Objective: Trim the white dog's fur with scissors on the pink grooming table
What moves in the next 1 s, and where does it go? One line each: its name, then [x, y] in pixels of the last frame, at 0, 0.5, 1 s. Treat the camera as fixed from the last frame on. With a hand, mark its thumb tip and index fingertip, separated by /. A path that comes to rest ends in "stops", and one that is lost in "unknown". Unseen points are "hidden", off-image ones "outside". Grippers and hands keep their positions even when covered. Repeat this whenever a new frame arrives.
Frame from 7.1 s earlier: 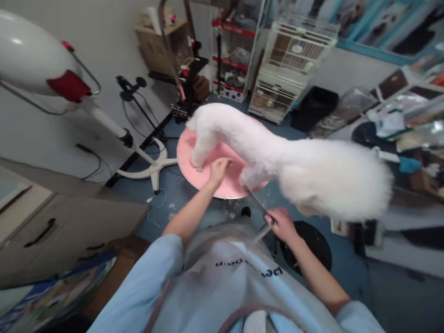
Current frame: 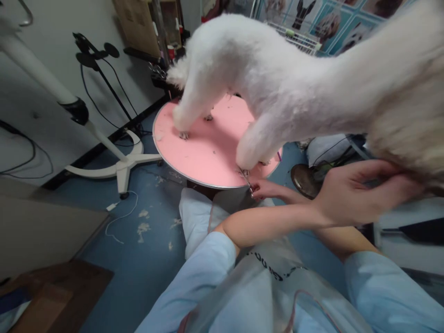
fluffy white dog: [291, 93] [407, 89] outside
left hand: [431, 182]/[409, 186] [433, 155]/[395, 165] outside/[419, 157]

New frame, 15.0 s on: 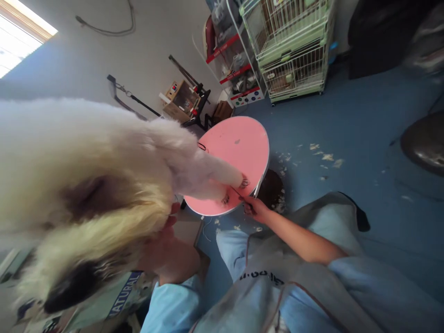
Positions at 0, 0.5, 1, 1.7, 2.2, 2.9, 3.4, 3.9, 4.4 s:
grooming scissors: [240, 196] [248, 211] [255, 144] [231, 188] [231, 187] [233, 192] [235, 190] [244, 192] [247, 193]
metal comb with purple spine: [257, 189] [278, 199] [252, 138] [249, 144] stops
fluffy white dog: hidden hidden [129, 199] [117, 228] [121, 219] [121, 210] [110, 219] [83, 237] hidden
right hand: [243, 202]/[244, 207] [265, 216]/[264, 219] [260, 162]/[264, 163] [244, 203]/[237, 198] [240, 201]/[235, 197] [241, 205]/[241, 200] [247, 206]/[246, 203] [255, 203]/[252, 198] [259, 204]/[257, 199]

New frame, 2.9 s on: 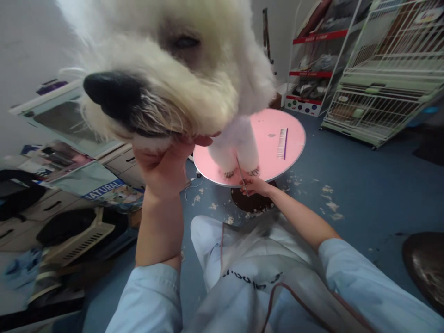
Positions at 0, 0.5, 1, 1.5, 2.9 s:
grooming scissors: [240, 173] [242, 173] [248, 180] [250, 182] [242, 174]
fluffy white dog: [201, 93] [192, 91] [154, 95] hidden [166, 94]
left hand: [193, 137]/[195, 138] [196, 139]/[199, 142] [190, 140]/[215, 138] unknown
right hand: [240, 187]/[241, 184] [243, 192]/[243, 189] [251, 193]/[251, 189] [255, 196]/[254, 192] [241, 187]/[242, 184]

